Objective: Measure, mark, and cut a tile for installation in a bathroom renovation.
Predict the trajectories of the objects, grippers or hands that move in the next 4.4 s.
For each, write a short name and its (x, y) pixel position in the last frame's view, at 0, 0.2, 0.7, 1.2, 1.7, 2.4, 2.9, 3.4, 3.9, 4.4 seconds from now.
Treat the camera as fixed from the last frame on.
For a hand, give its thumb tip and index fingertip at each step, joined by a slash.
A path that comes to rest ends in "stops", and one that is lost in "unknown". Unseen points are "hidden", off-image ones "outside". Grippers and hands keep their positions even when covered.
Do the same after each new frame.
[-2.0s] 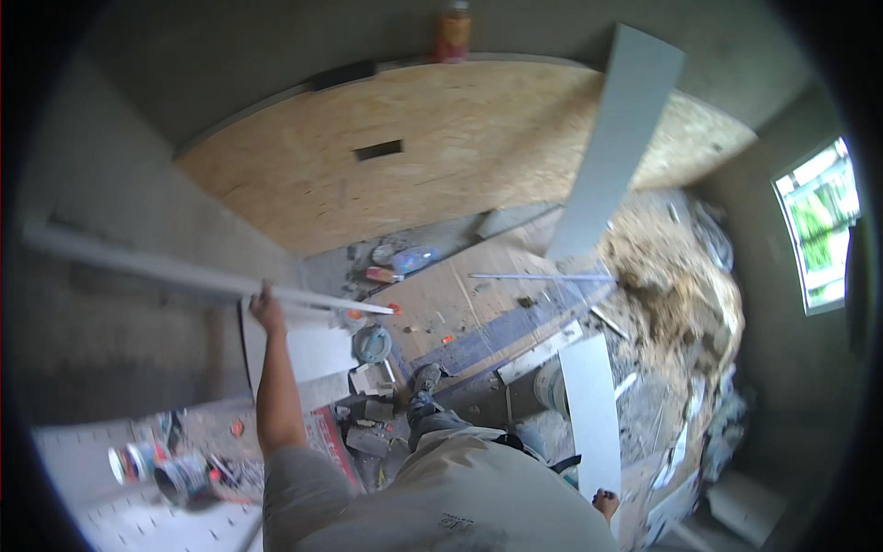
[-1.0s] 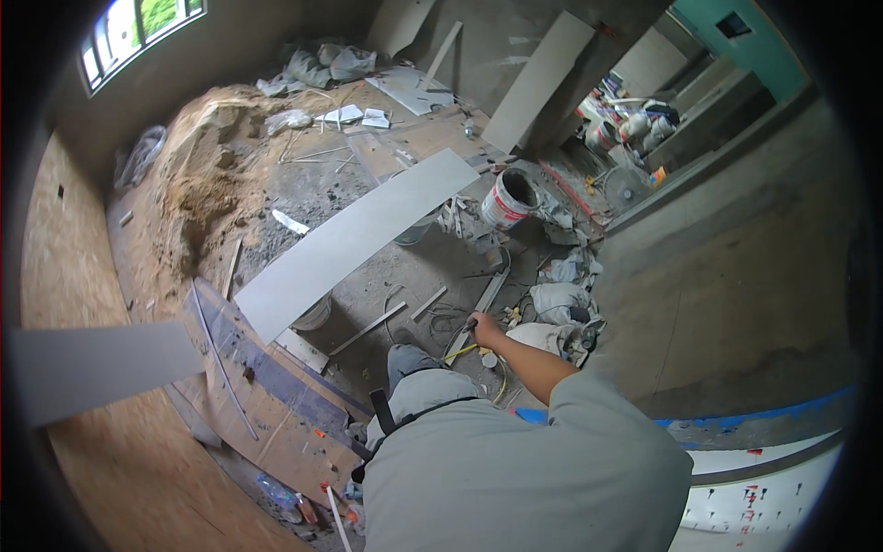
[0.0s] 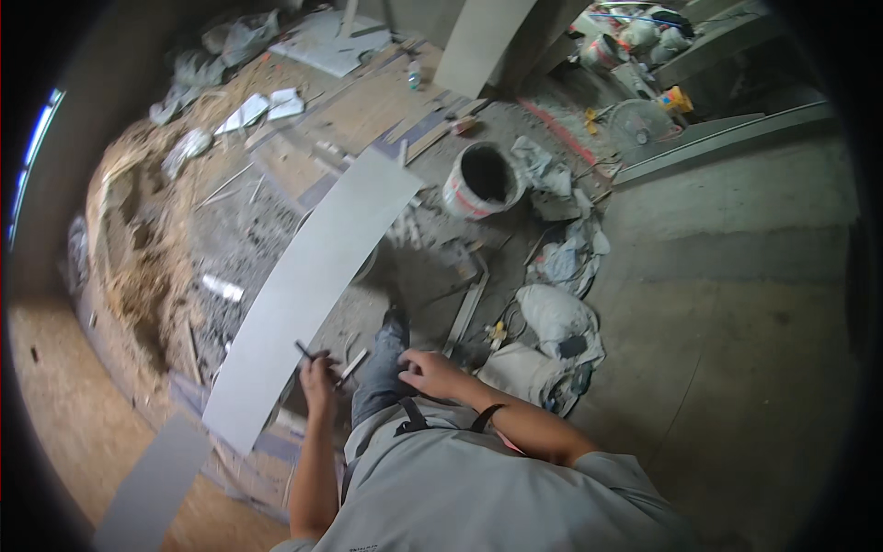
black carpenter pencil: (316, 362) (310, 329) (329, 308) (318, 277) (330, 304) (334, 249) (335, 248) (333, 250) (334, 251) (307, 259)
long light grey tile: (304, 287) (304, 287) (304, 287) (304, 287) (339, 274) (338, 277) (337, 272) (330, 267) (334, 257) (327, 261)
yellow and grey handheld tile saw: (455, 258) (455, 258) (455, 258) (455, 258) (455, 258) (455, 258) (457, 257) (459, 232) (456, 184) (385, 133)
left hand: (320, 358)/(329, 355) (312, 320)/(321, 319) (337, 309)/(341, 304) (315, 266)/(323, 274) (327, 295)/(335, 302) (327, 235)/(334, 243) (326, 236)/(335, 245) (326, 236)/(335, 244) (327, 236)/(335, 245) (308, 254)/(309, 262)
right hand: (404, 378)/(407, 365) (469, 276)/(472, 277) (480, 217)/(483, 221) (465, 220)/(466, 225) (387, 174)/(398, 169) (460, 222)/(462, 228) (451, 235)/(449, 237) (463, 200)/(456, 209) (459, 148)/(449, 169) (392, 127)/(389, 123)

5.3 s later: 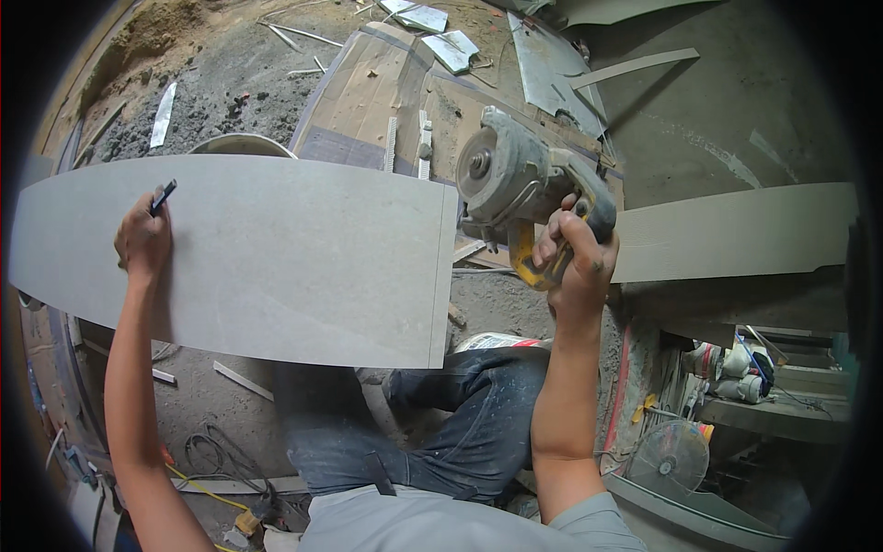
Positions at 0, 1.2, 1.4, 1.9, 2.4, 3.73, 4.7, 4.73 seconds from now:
yellow and grey handheld tile saw: (527, 190) (503, 207) stops
right hand: (567, 215)/(564, 201) (539, 225)/(539, 214) (541, 223)/(540, 211) (540, 222)/(541, 212) (543, 220)/(544, 210) (542, 215)/(544, 204) stops

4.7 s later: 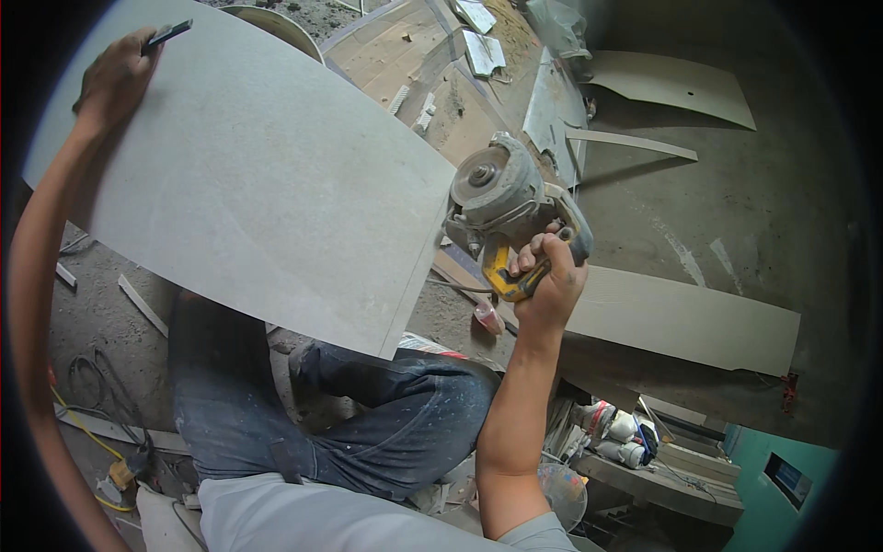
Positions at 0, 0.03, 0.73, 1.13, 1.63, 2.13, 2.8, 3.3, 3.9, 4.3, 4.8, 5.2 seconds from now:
black carpenter pencil: (155, 41) (156, 41) (154, 35) (157, 35) (158, 34) (158, 33) (161, 31) (161, 29) (162, 26) (166, 24) stops
left hand: (156, 38)/(144, 44) (155, 38)/(144, 44) (154, 31)/(140, 40) (156, 30)/(142, 41) (157, 29)/(147, 36) (158, 28)/(146, 36) (158, 28)/(147, 34) (157, 32)/(143, 43) (158, 29)/(145, 39) (161, 25)/(146, 36) (163, 19)/(149, 29) (165, 17)/(153, 26)

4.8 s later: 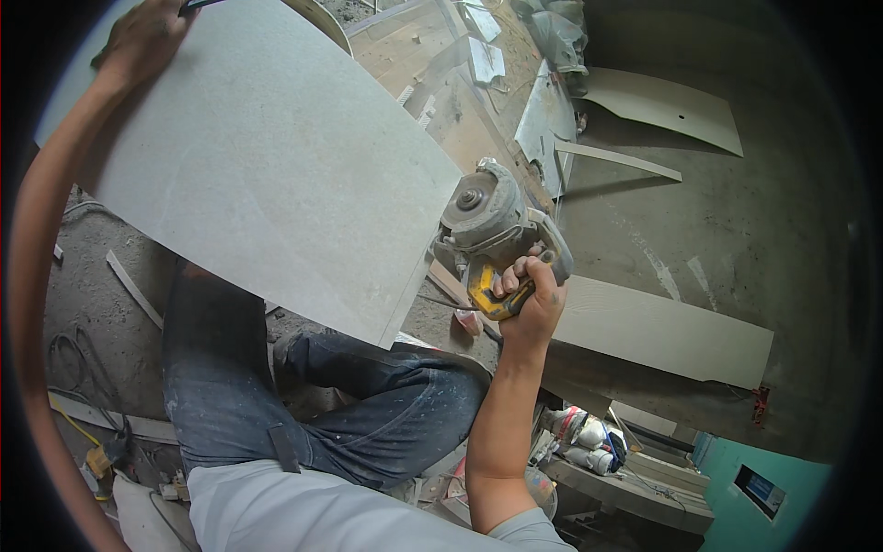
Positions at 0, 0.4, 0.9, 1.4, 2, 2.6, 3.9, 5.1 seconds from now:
left hand: (192, 3)/(176, 11) (195, 2)/(180, 8) outside/(185, 1) outside outside outside outside outside
right hand: (532, 261)/(535, 251) (536, 260)/(539, 250) (537, 264)/(540, 254) (541, 266)/(542, 254) (543, 268)/(545, 258) (544, 268)/(546, 258) (548, 270)/(549, 258) (549, 273)/(551, 260)

